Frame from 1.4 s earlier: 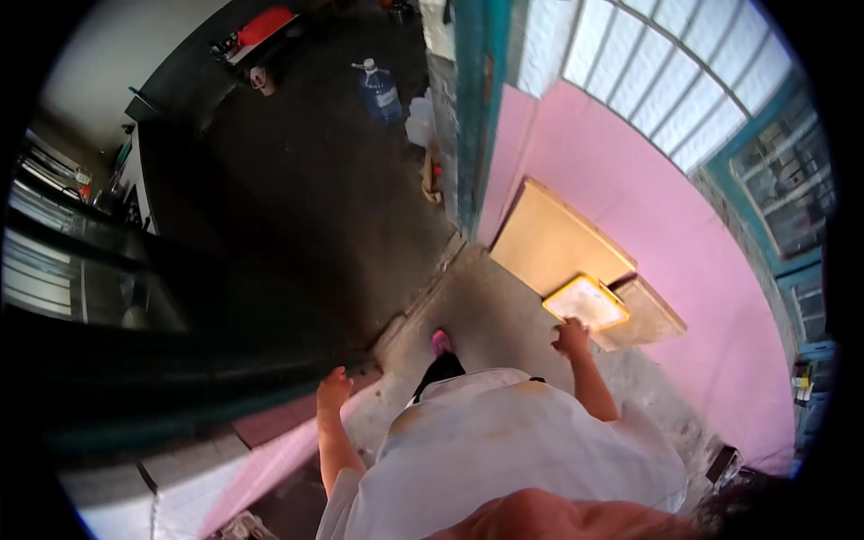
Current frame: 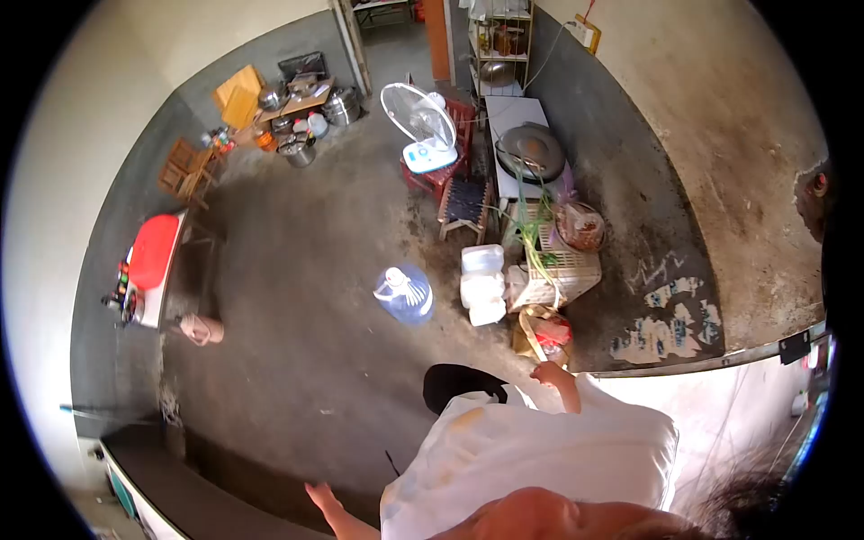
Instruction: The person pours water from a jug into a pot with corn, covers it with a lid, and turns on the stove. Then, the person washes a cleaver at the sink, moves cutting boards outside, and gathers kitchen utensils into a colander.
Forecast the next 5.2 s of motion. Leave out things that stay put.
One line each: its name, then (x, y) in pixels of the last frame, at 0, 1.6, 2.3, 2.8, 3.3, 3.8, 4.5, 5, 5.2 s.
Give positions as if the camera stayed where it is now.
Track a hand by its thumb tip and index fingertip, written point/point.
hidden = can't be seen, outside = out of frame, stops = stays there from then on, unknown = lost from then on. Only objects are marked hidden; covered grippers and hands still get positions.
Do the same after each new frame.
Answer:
left hand: (322, 480)/(310, 475) (198, 40)/(197, 24) unknown
right hand: (535, 381)/(529, 376) (228, 21)/(220, 7) unknown

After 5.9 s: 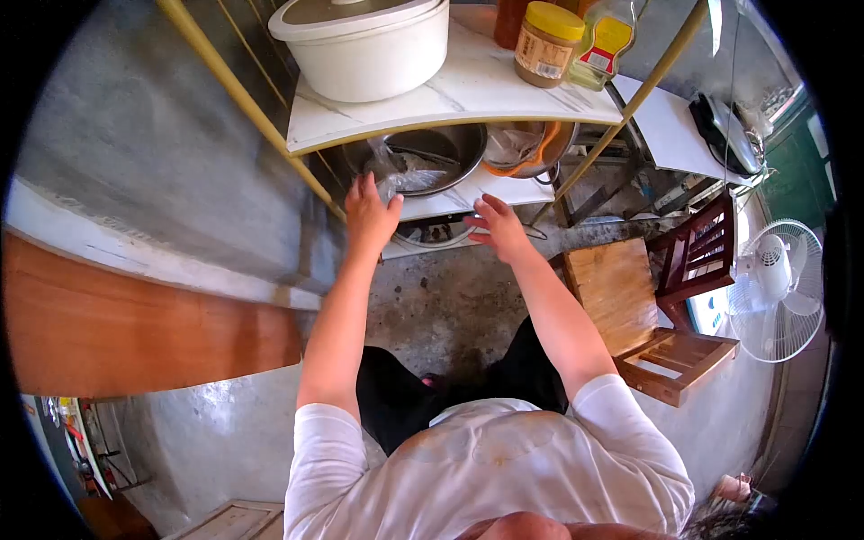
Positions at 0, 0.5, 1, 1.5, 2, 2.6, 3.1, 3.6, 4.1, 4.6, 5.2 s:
large steel mesh colander: (532, 148) (532, 148) (532, 148) (532, 148) (532, 148) (535, 160) (537, 175) (544, 209) (551, 242) (556, 262) (558, 285)
steel mixing bowl: (425, 157) (419, 158) (432, 180) (436, 191) (425, 173) stops
clear plastic bag of yellowish food: (402, 171) (402, 175) (411, 168) (395, 185) (393, 182) (382, 182) stops
orange basket with small strainer and white bag: (520, 146) (520, 146) (520, 146) (520, 146) (520, 146) (520, 158) (521, 178) (524, 211) (527, 243) (527, 262) (530, 194)
left hand: (394, 194)/(375, 173) (369, 161)/(369, 163) (340, 138)/(344, 125) (338, 146)/(348, 132) (389, 175)/(364, 161) (488, 198)/(486, 201) (495, 212)/(499, 220) (497, 252)/(504, 259) (492, 272)/(490, 263) (481, 301)/(482, 300) (499, 238)/(496, 228)
right hand: (479, 201)/(484, 198) (450, 171)/(444, 176) (473, 207)/(465, 206) (477, 225)/(470, 225) (528, 185)/(552, 186) (534, 198)/(538, 187) (541, 239)/(552, 222) (536, 302)/(549, 277) (540, 332)/(554, 307) (548, 345)/(559, 321) (550, 360)/(550, 345)

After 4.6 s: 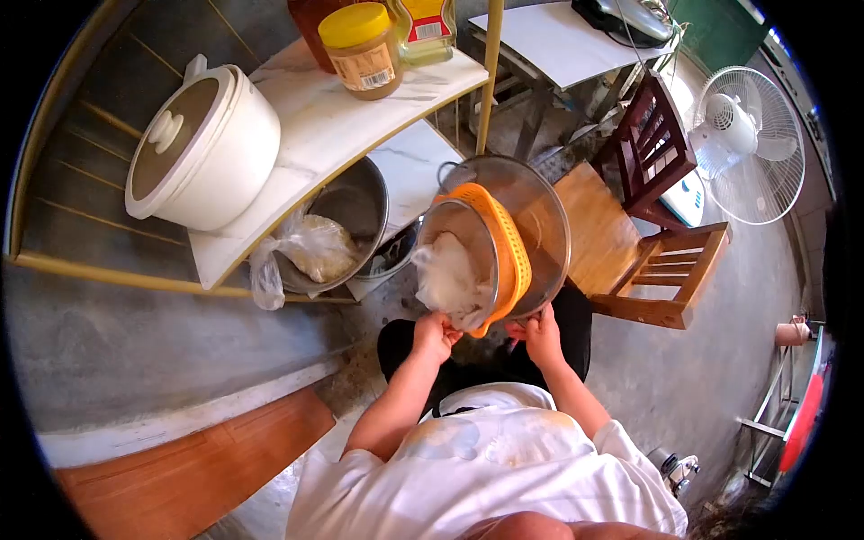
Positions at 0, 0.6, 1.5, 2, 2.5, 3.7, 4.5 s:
large steel mesh colander: (501, 239) (514, 259) (643, 225) hidden hidden hidden hidden
orange basket with small strainer and white bag: (468, 259) (441, 190) (429, 137) (429, 137) (429, 137) hidden hidden
left hand: (448, 311)/(448, 309) (436, 244)/(430, 235) (498, 244)/(501, 251) unknown
right hand: (530, 321)/(531, 293) (539, 333)/(534, 317) (673, 371)/(659, 335) unknown

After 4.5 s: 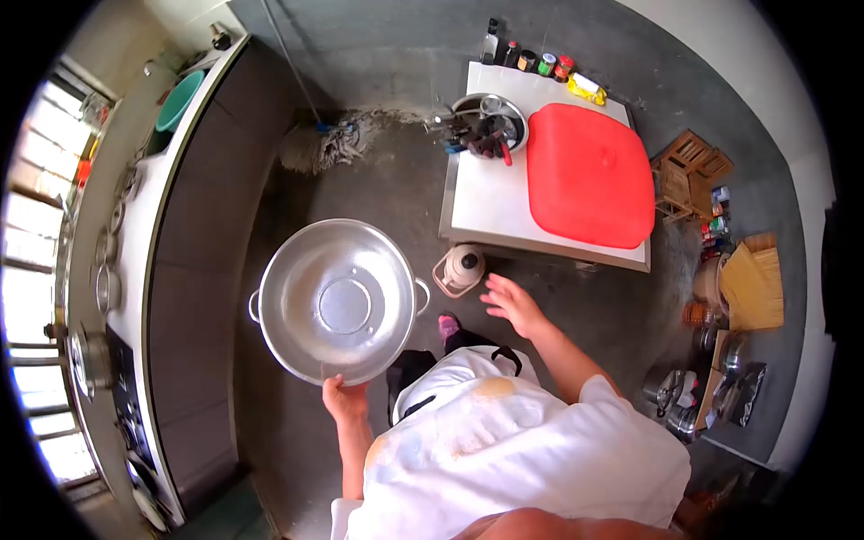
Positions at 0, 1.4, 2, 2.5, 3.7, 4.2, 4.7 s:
large steel mesh colander: (337, 302) (362, 104) (370, 106) (379, 104) (401, 96) (382, 68) (372, 68)
steel spatula and small skimmer: (473, 115) (470, 98) (466, 104) (482, 108) (449, 41) (368, 22) (360, 42)
left hand: (339, 379)/(335, 358) (322, 117)/(329, 118) (331, 116)/(337, 116) (341, 110)/(346, 111) (358, 105)/(367, 108) (341, 86)/(351, 87) (328, 91)/(337, 90)
right hand: (495, 294)/(493, 278) (464, 117)/(471, 126) (463, 120)/(475, 126) (482, 126)/(493, 134) (466, 73)/(458, 70) (387, 54)/(371, 52) (374, 64)/(368, 68)

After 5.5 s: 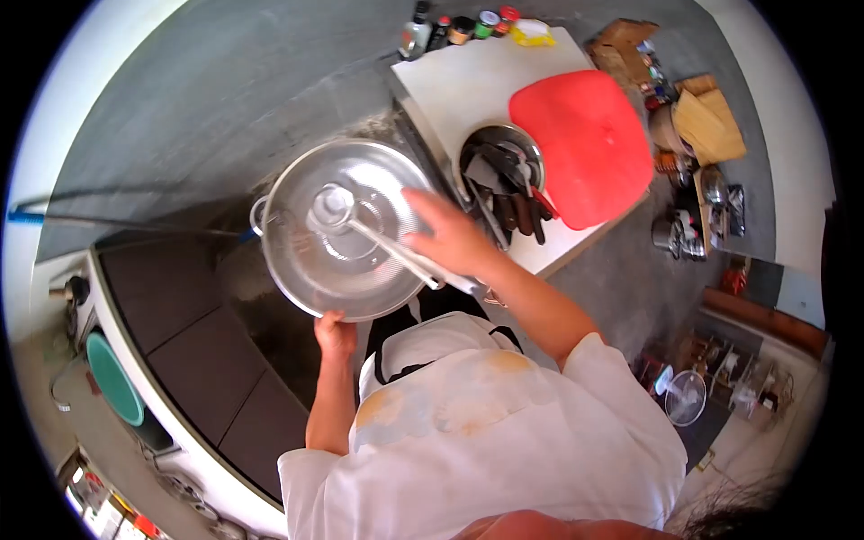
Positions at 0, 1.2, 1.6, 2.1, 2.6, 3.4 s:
large steel mesh colander: (350, 229) (362, 228) (366, 228) (377, 213) (384, 197) (367, 198)
steel spatula and small skimmer: (377, 239) (385, 241) (388, 239) (396, 224) (401, 203) (396, 219)
pair of steel ladles: (482, 216) (486, 216) (504, 184) (513, 184) (451, 187) (382, 202)
left hand: (339, 313)/(333, 286) (346, 304)/(338, 278) (348, 301)/(344, 277) (355, 279)/(348, 257) (362, 264)/(358, 245) (347, 273)/(343, 247)
right hand: (417, 232)/(416, 192) (483, 212)/(479, 209) (518, 197)/(499, 196) (542, 213)/(517, 196) (500, 250)/(479, 211) (495, 221)/(510, 187)

